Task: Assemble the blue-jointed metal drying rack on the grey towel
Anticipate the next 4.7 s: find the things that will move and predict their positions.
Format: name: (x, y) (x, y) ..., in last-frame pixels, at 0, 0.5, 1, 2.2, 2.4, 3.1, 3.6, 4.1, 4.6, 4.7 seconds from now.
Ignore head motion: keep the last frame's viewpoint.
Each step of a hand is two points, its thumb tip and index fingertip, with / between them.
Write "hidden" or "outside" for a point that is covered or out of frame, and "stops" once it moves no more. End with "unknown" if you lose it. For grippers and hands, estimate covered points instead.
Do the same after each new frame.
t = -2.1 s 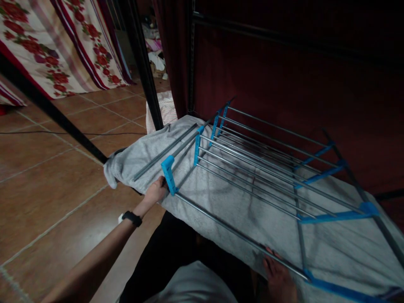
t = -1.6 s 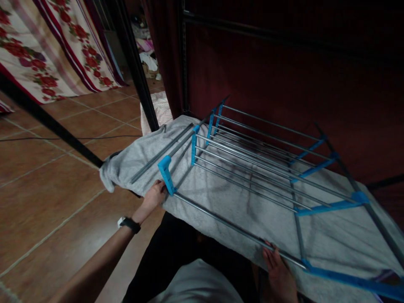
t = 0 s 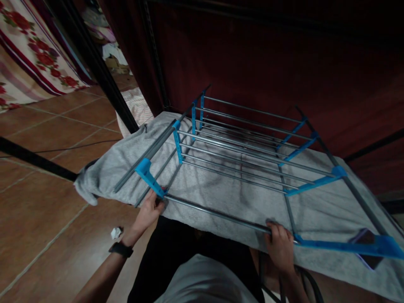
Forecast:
left hand: (161, 200)/(165, 190) (166, 208)/(165, 204) (176, 201)/(182, 198) (181, 197)/(182, 197) (181, 197)/(182, 197) (182, 195)/(183, 196) (180, 196)/(183, 196) stops
right hand: (267, 233)/(266, 225) (273, 232)/(277, 232) (275, 233)/(275, 230) (278, 232)/(277, 230) (278, 234)/(277, 230) (270, 240)/(269, 234) stops

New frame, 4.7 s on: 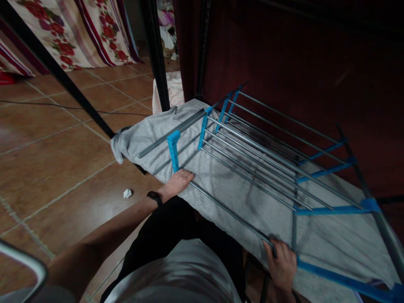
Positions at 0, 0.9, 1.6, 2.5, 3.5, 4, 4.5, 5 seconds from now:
right hand: (264, 247)/(269, 241) (267, 250)/(267, 243) (269, 243)/(270, 240) (269, 244)/(269, 241) (269, 242)/(269, 239) (296, 266)/(308, 269) (293, 259)/(295, 265) (293, 258)/(298, 258)

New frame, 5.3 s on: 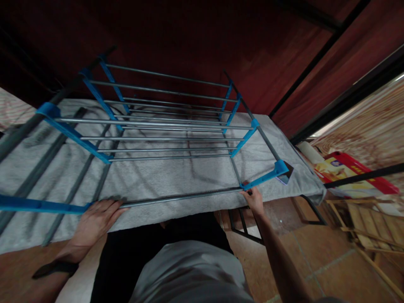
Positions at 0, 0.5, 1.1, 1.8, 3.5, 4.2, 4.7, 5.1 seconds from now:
silver metal rod: (81, 171) (81, 171) (81, 171) (81, 171) (74, 182) (71, 176) outside outside
left hand: (124, 211)/(122, 206) (124, 211)/(123, 205) (124, 211)/(123, 205) (126, 210)/(123, 205) (62, 227)/(62, 216) (68, 220)/(68, 220) (52, 236)/(56, 249) (72, 242)/(68, 263)

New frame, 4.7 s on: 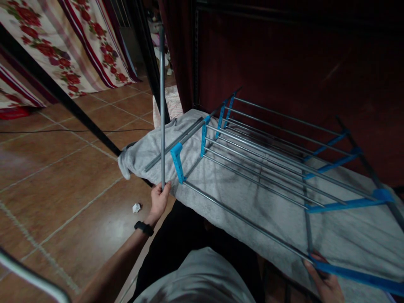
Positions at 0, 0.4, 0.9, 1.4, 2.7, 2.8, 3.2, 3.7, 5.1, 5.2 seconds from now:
silver metal rod: (163, 114) (196, 109) (247, 206) (241, 216) (240, 218) (241, 212) (244, 212) (248, 209) (246, 206) (246, 206)
left hand: (170, 184)/(167, 192) (175, 194)/(168, 205) (185, 201)/(180, 205) (186, 198)/(182, 201) (201, 191)/(197, 190) (201, 188)/(199, 187) (201, 189)/(205, 190) (211, 193)/(210, 190) (211, 191)/(209, 188) (211, 191)/(209, 187)
right hand: (308, 262)/(311, 256) (308, 262)/(312, 254) (308, 262)/(312, 253) (313, 273)/(326, 275) unknown

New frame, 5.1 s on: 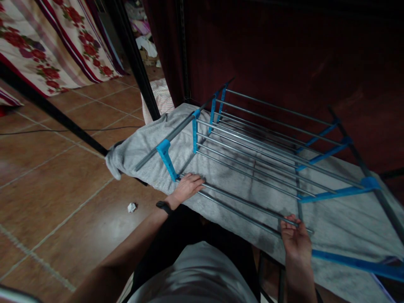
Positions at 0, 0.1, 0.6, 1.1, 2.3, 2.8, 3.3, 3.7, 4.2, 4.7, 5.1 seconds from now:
left hand: (204, 188)/(203, 184) (204, 187)/(202, 183) (205, 186)/(201, 184) (202, 184)/(200, 183) (197, 181)/(200, 179) stops
right hand: (299, 221)/(299, 224) (298, 221)/(299, 224) (303, 225)/(301, 223) (304, 223)/(301, 224) (302, 222)/(301, 222) (303, 223)/(302, 224) (301, 228)/(304, 226) (305, 226)/(306, 228) stops

